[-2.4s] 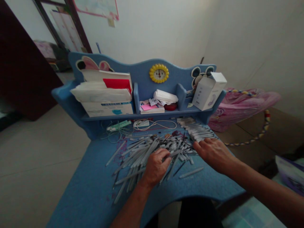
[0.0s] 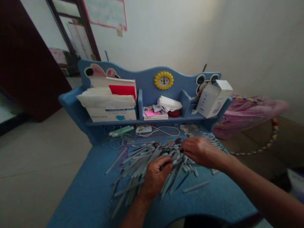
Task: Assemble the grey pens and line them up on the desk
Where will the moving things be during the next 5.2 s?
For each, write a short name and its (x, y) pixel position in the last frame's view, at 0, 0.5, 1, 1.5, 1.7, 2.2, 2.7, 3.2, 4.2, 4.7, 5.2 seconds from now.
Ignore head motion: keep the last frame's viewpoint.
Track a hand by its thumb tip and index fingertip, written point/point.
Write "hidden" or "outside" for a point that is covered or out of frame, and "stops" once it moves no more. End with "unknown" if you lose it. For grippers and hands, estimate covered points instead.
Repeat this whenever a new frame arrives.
grey pen barrel: (170, 163) (172, 164) (175, 168) (178, 170) (178, 169) (177, 168) (178, 167) (178, 166) (174, 162) (171, 162) (170, 159)
small pen tip: (181, 151) (183, 155) (185, 160) (187, 163) (186, 163) (185, 163) hidden hidden hidden hidden hidden
left hand: (172, 165)/(174, 163) (174, 167)/(177, 165) (176, 170)/(181, 169) (178, 174)/(182, 174) (178, 175)/(183, 175) (177, 172)/(181, 173) (177, 172)/(182, 171) (176, 170)/(181, 170) (173, 166)/(176, 164) (170, 164)/(173, 161) (168, 163)/(171, 159)
right hand: (184, 152)/(182, 153) (188, 155)/(188, 159) (188, 161)/(189, 164) (189, 165)/(190, 167) (189, 164)/(189, 166) (187, 165)/(190, 168) (188, 167)/(187, 164) (187, 166)/(186, 164) (183, 161)/(183, 162) (180, 159)/(183, 164) (177, 153)/(182, 166)

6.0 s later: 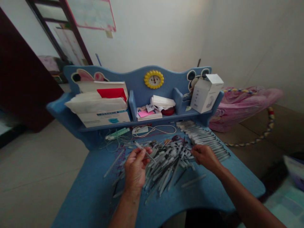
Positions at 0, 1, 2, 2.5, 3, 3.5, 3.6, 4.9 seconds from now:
grey pen barrel: (145, 152) (155, 155) (162, 162) (162, 164) (161, 163) (155, 158) (156, 157) (189, 127)
grey pen cap: hidden hidden (177, 173) (177, 173) (175, 171) (168, 166) (169, 166) hidden
left hand: (147, 150)/(144, 148) (155, 153)/(154, 151) (162, 158)/(159, 157) (162, 160)/(161, 160) (162, 159)/(160, 159) (157, 155)/(155, 156) (156, 154)/(155, 156) (168, 159)/(168, 168)
right hand: (191, 151)/(192, 156) (197, 167)/(197, 170) (178, 176)/(177, 177) (177, 176)/(176, 176) (176, 173)/(173, 174) (169, 169)/(167, 170) (169, 172)/(166, 166) (191, 132)/(190, 129)

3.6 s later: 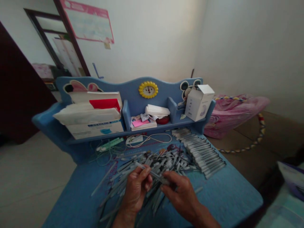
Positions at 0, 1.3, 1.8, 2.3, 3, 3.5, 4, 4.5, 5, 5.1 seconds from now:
grey pen barrel: (150, 172) (185, 135) (185, 136) hidden hidden hidden hidden hidden hidden hidden
thin black pen refill: (177, 192) (177, 192) (177, 192) (177, 192) (177, 192) (177, 192) (179, 192) (174, 186) (189, 163) (188, 163)
left hand: (151, 168)/(149, 170) (163, 173)/(163, 183) (164, 175)/(164, 183) (156, 171)/(156, 176) (170, 187)/(171, 191) (170, 190)/(172, 192) (168, 183)/(168, 185) (169, 184)/(170, 178) (169, 185)/(172, 181) (170, 185)/(173, 180)
right hand: (164, 189)/(160, 181) (187, 141)/(187, 138) (189, 140)/(190, 139) (185, 170)/(184, 170) (186, 184)/(185, 183) (194, 190)/(193, 190) (191, 186)/(188, 183) (186, 181)/(185, 184) (202, 161)/(202, 164) (202, 162)/(202, 165)

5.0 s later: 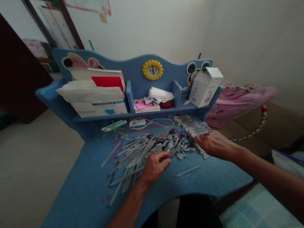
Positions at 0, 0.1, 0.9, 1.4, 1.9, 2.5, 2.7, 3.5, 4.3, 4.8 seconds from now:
grey pen barrel: (171, 155) (171, 155) (172, 155) (168, 152) (167, 152) (163, 156) (164, 156) (165, 152) (173, 158) (174, 161)
thin black pen refill: (189, 142) (189, 142) (183, 149) hidden hidden hidden hidden hidden hidden hidden
left hand: (169, 160)/(172, 157) (170, 161)/(172, 157) (172, 162)/(172, 158) (170, 157)/(169, 154) (170, 157)/(169, 152) (167, 152)/(166, 153) (166, 152)/(166, 153) (167, 155)/(167, 156) (174, 163)/(175, 164) (173, 165)/(174, 170)
right hand: (202, 142)/(201, 145) (201, 142)/(201, 145) (192, 157)/(192, 159) (197, 159)/(196, 160) (189, 151)/(189, 152) (190, 154)/(190, 156) (193, 154)/(192, 155) unknown

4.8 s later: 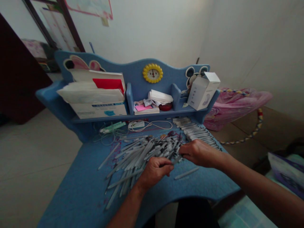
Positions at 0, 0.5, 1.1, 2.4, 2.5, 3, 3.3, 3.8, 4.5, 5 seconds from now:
grey pen barrel: (173, 163) (174, 165) (176, 167) (175, 168) (175, 168) (175, 168) (175, 166) (173, 162) (164, 161) (161, 155)
left hand: (172, 168)/(173, 172) (173, 170)/(173, 175) (173, 172)/(173, 176) (174, 174)/(173, 175) (174, 174)/(173, 175) (174, 173)/(172, 173) (175, 172)/(173, 172) (173, 168)/(172, 170) (167, 159)/(164, 157) (164, 155)/(162, 154)
right hand: (185, 154)/(186, 159) (186, 158)/(187, 162) (185, 163)/(184, 164) (181, 159)/(188, 168) (181, 157)/(190, 169) (181, 157)/(186, 167) (181, 156)/(187, 166) (179, 153)/(185, 162) (186, 152)/(187, 157) (181, 160)/(181, 161)

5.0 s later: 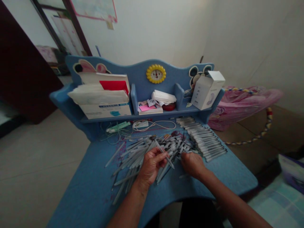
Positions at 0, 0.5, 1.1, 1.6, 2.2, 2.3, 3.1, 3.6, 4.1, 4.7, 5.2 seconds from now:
grey pen barrel: (164, 154) (167, 156) (166, 157) (166, 158) (166, 158) (166, 157) (166, 162) (169, 175) (170, 169) (198, 130) (190, 121)
grey pen cap: hidden (180, 169) (179, 169) (179, 168) (177, 164) (176, 163) (176, 179) (170, 191) (164, 183) (190, 134) hidden
left hand: (168, 154)/(165, 153) (168, 154)/(165, 152) (169, 156)/(167, 155) (167, 158)/(167, 157) (166, 156)/(165, 156) (166, 156)/(165, 155) (166, 159)/(168, 158) (172, 164)/(169, 169) (172, 158)/(170, 168) (171, 153)/(170, 161) (170, 154)/(170, 162)
right hand: (185, 160)/(184, 161) (181, 171)/(182, 175) (179, 171)/(180, 175) (179, 171)/(178, 173) (178, 167)/(176, 168) (177, 167)/(176, 168) (175, 185)/(174, 178) (179, 164)/(168, 160) (179, 160)/(174, 160) (203, 131)/(200, 131) (195, 121)/(194, 120)

